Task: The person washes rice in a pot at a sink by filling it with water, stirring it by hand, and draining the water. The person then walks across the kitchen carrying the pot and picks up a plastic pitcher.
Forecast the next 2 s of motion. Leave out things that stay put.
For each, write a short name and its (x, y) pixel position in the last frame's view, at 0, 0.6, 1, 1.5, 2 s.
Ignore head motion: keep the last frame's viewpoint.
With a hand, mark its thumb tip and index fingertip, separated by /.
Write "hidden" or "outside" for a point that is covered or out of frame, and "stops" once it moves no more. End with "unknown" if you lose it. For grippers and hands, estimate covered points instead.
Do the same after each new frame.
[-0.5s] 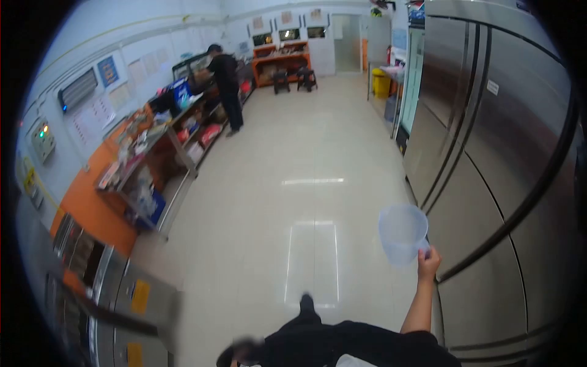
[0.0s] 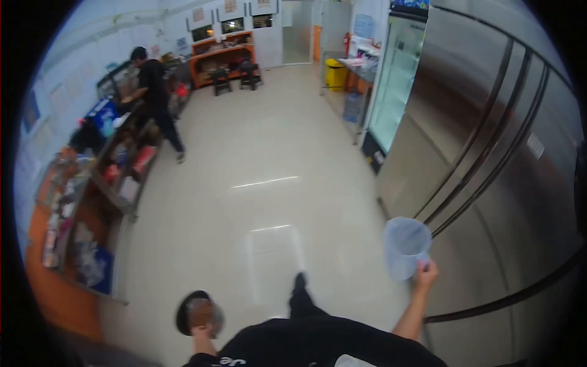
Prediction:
clear plastic pitcher: (406, 248) (347, 110) (347, 95) (335, 63) (335, 52)
dark metal rice pot: (199, 315) (232, 190) (247, 130) (266, 88) (281, 77)
left hand: (202, 322)/(208, 320) (233, 187)/(233, 188) (247, 132)/(247, 137) (267, 90)/(267, 91) (280, 77)/(279, 79)
right hand: (416, 260)/(422, 268) (359, 113)/(361, 116) (354, 94)/(356, 97) (337, 65)/(340, 66) (339, 51)/(339, 53)

